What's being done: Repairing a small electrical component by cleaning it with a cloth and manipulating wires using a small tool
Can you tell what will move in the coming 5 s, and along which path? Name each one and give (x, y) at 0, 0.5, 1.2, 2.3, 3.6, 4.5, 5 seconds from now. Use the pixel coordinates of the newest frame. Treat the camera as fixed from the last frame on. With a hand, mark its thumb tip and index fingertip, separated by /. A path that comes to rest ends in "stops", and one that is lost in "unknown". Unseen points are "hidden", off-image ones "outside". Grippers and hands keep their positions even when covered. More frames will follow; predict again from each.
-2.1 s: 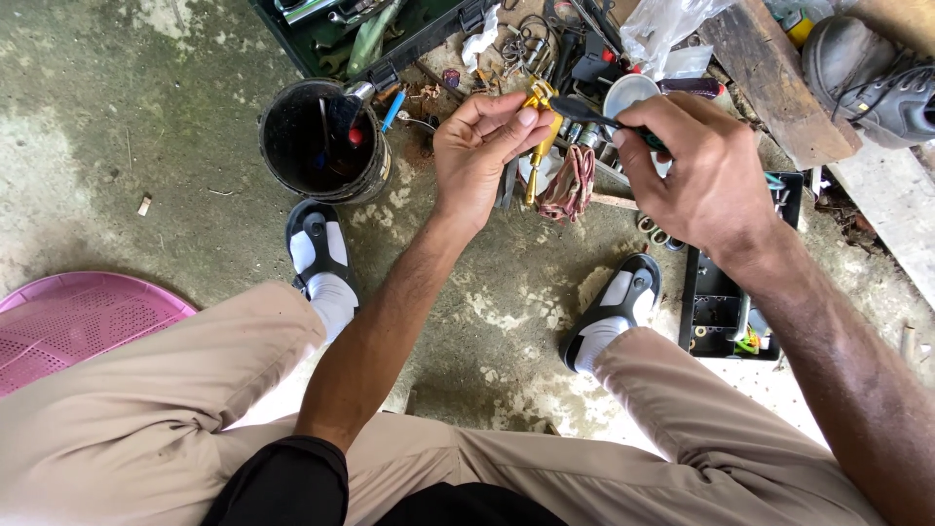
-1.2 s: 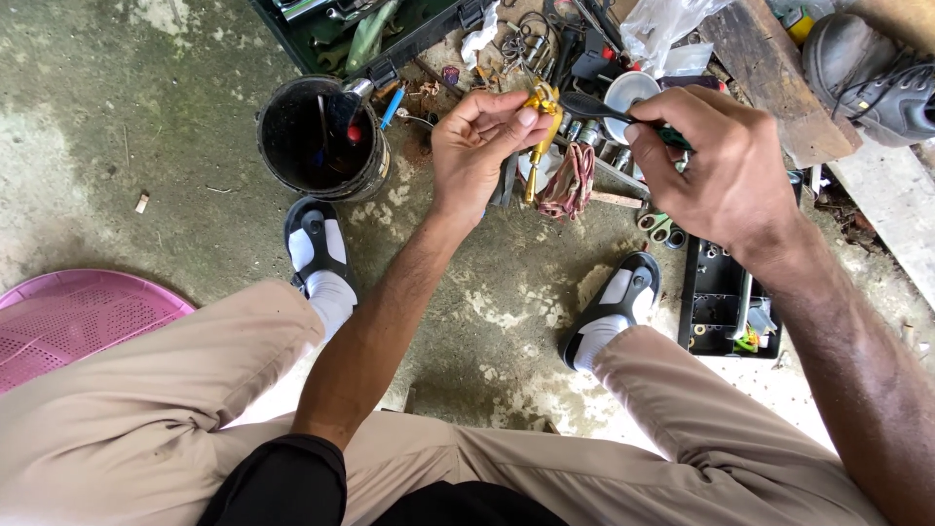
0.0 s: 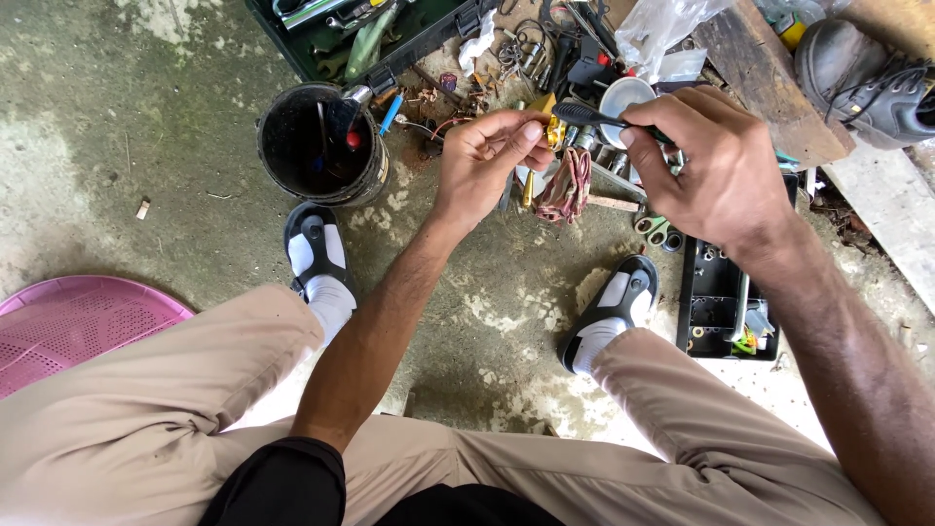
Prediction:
gold and silver star-shaped knob: (555, 131) (552, 134) (548, 136) (539, 137) (538, 145) (509, 129) (520, 140)
black and teal toothbrush: (662, 134) (662, 131) (662, 131) (669, 131) (675, 134) (658, 158) (666, 159)
left hand: (537, 135)/(545, 115) (535, 135)/(546, 119) (531, 133)/(545, 125) (523, 129)/(541, 121) (524, 135)/(543, 128) (500, 135)/(514, 101) (504, 128)/(526, 118)
right hand: (630, 130)/(630, 123) (638, 126)/(636, 120) (633, 126)/(636, 120) (647, 124)/(640, 121) (642, 131)/(640, 126) (625, 136)/(626, 137) (636, 150)/(627, 148)

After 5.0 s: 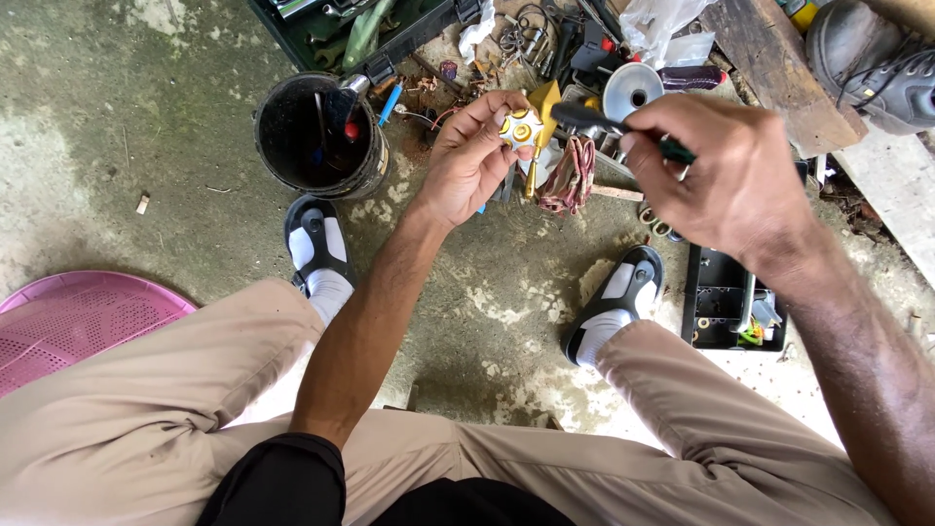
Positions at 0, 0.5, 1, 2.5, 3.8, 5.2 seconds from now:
black and teal toothbrush: (671, 148) (663, 150) (691, 138) (682, 147) (689, 132) (677, 140)
right hand: (640, 138)/(631, 137) (636, 141)/(627, 142) (662, 130)/(652, 130) (648, 136)/(639, 142) (670, 124)/(631, 136) (637, 136)/(625, 138)

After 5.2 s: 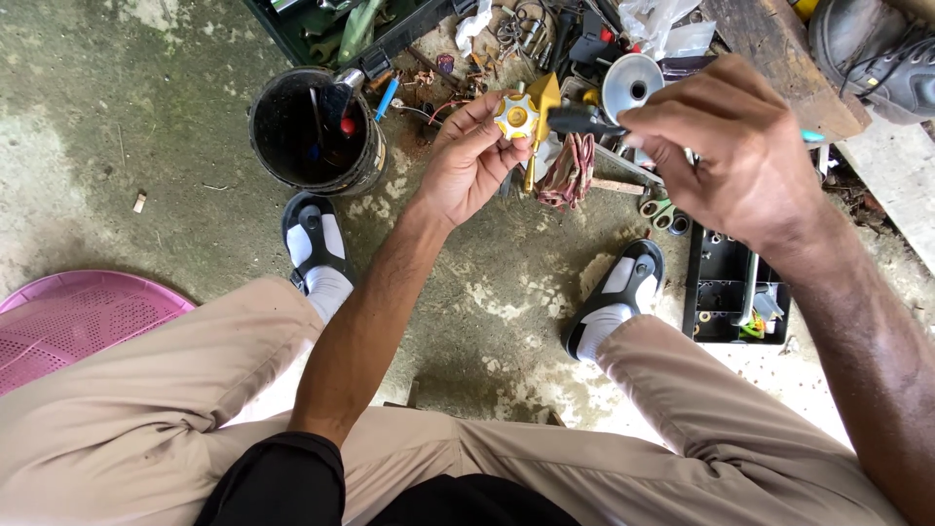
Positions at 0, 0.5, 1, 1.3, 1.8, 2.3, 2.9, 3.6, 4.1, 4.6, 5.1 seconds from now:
gold and silver star-shaped knob: (516, 117) (519, 100) (517, 101) (532, 114) (538, 116) (538, 117) (538, 113) (540, 118) (554, 135) (552, 141) (546, 123)
black and teal toothbrush: (678, 131) (654, 146) (668, 135) (664, 133) (669, 134) (670, 139) (653, 151) (669, 143) (684, 135) (675, 144) (682, 130)
left hand: (504, 121)/(513, 102) (501, 119)/(509, 93) (497, 117)/(509, 91) (512, 115)/(526, 101) (519, 116)/(531, 106) (519, 118)/(529, 108) (522, 120)/(531, 102) (523, 121)/(534, 102) (539, 132)/(547, 113) (540, 135)/(549, 116) (532, 126)/(539, 107)
right hand: (637, 128)/(625, 130) (607, 143)/(601, 138) (629, 127)/(620, 131) (626, 125)/(624, 124) (628, 121)/(623, 126) (635, 133)/(633, 125) (626, 140)/(619, 138) (645, 128)/(638, 129) (643, 124)/(636, 123) (638, 128)/(637, 128) (655, 121)/(650, 122)

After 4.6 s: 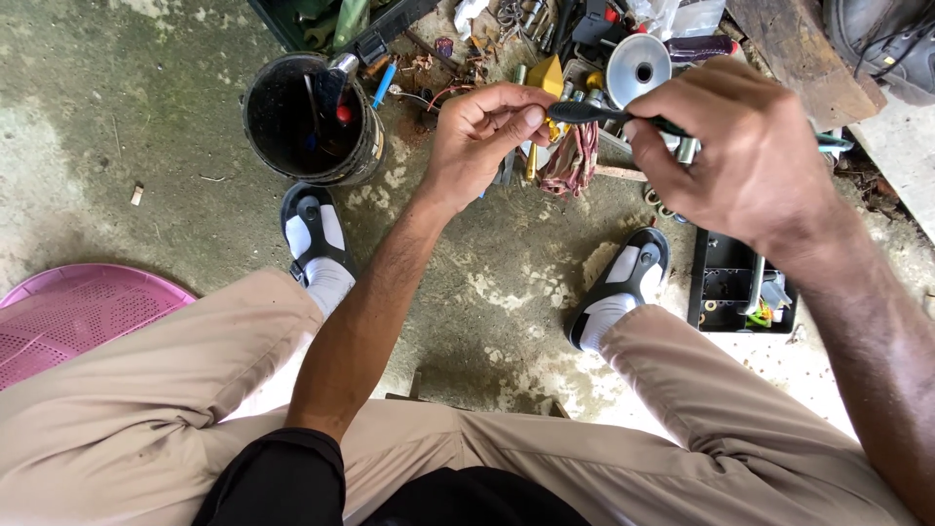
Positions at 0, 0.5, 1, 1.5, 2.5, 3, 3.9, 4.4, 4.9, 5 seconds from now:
gold and silver star-shaped knob: (552, 127) (546, 108) (547, 97) (549, 97) (550, 100) (539, 80) (549, 79) stops
black and teal toothbrush: (681, 129) (688, 114) (703, 123) (701, 122) (722, 106) (719, 102) (694, 147) (697, 137) (702, 143) (694, 141)
left hand: (540, 121)/(549, 101) (532, 112)/(538, 91) (528, 105)/(530, 84) (533, 108)/(533, 87) (535, 109)/(537, 89) (516, 97)/(523, 72) (528, 93)/(535, 72) stops
right hand: (642, 112)/(641, 112) (660, 104)/(654, 106) (638, 128)/(633, 127) (635, 118)/(635, 117) (665, 113)/(658, 121) (674, 93)/(664, 94) (654, 135)/(637, 127) (662, 133)/(648, 128) (658, 133)/(647, 129) (652, 130)/(641, 127)

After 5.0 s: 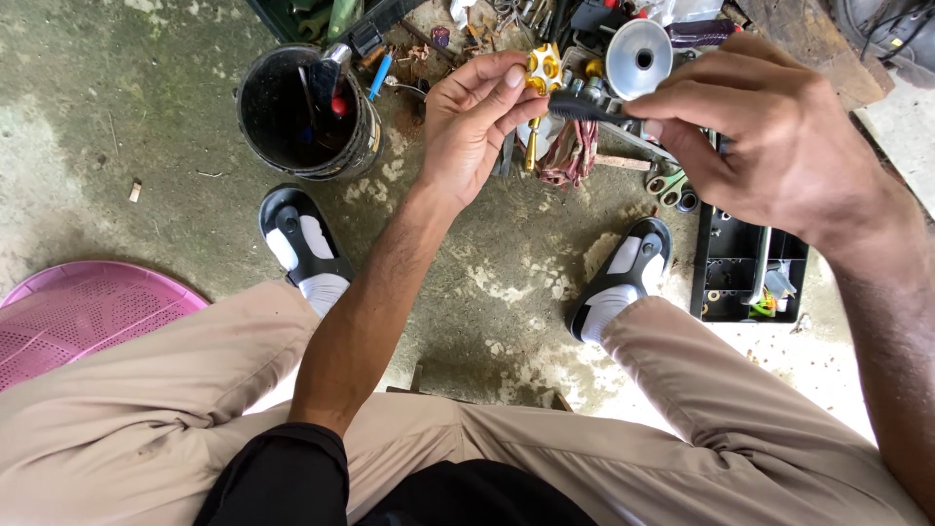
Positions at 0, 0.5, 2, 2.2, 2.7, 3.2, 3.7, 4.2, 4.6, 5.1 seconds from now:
gold and silver star-shaped knob: (542, 69) (541, 64) (557, 64) (556, 60) (546, 58) (546, 58) (542, 67) (553, 74) (546, 94) (558, 117)
black and teal toothbrush: (692, 126) (718, 105) (752, 48) (730, 58) (728, 65) (730, 68) (735, 67) (724, 75) (700, 96) (716, 102)
left hand: (521, 82)/(525, 63) (521, 82)/(524, 58) (547, 82)/(534, 57) (547, 81)/(532, 57) (542, 78)/(517, 61) (540, 78)/(513, 71) (526, 73)/(517, 62) (534, 77)/(528, 71) (532, 85)/(524, 75) (545, 104)/(533, 80)
right hand: (650, 115)/(638, 111) (687, 92)/(663, 89) (740, 43)/(680, 48) (714, 48)/(668, 55) (713, 58)/(664, 66) (707, 53)/(664, 53) (702, 73)/(668, 70) (708, 77)/(665, 72) (677, 86)/(655, 79) (686, 92)/(666, 88)

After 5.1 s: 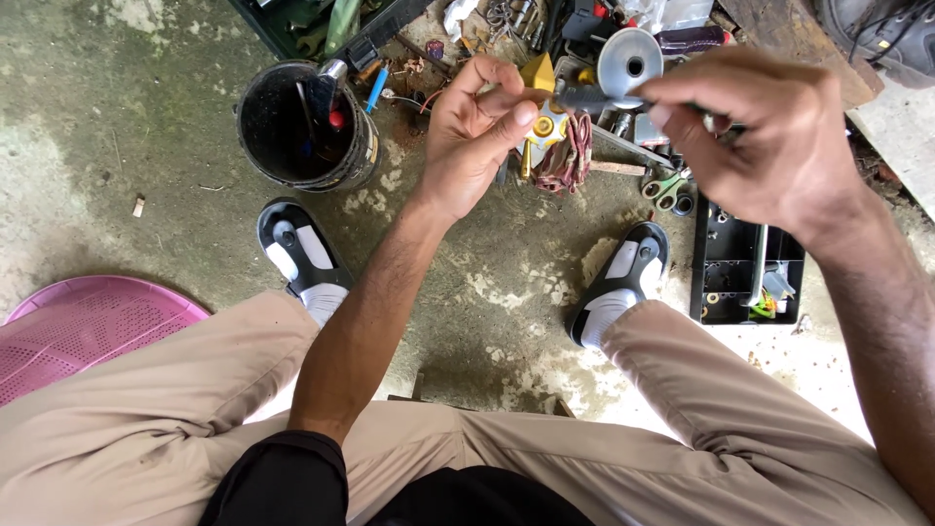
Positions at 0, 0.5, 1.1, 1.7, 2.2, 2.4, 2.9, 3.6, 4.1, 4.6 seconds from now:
gold and silver star-shaped knob: (545, 127) (556, 134) (548, 123) (543, 117) (552, 98) (551, 92) (581, 31) outside outside outside
black and teal toothbrush: (697, 110) (711, 91) (723, 94) (711, 98) (652, 85) (650, 77) (688, 36) outside outside outside
left hand: (531, 115)/(519, 92) (548, 135)/(518, 105) (549, 138)/(511, 105) (550, 134)/(497, 103) (525, 94)/(526, 78) (524, 91)/(532, 78) (555, 25)/(575, 8) outside outside outside
right hand: (668, 101)/(649, 97) (694, 86)/(665, 80) (683, 96)/(654, 100) (676, 105)/(653, 99) (596, 137)/(599, 79) (586, 123)/(585, 88) (602, 33)/(600, 62) outside outside outside

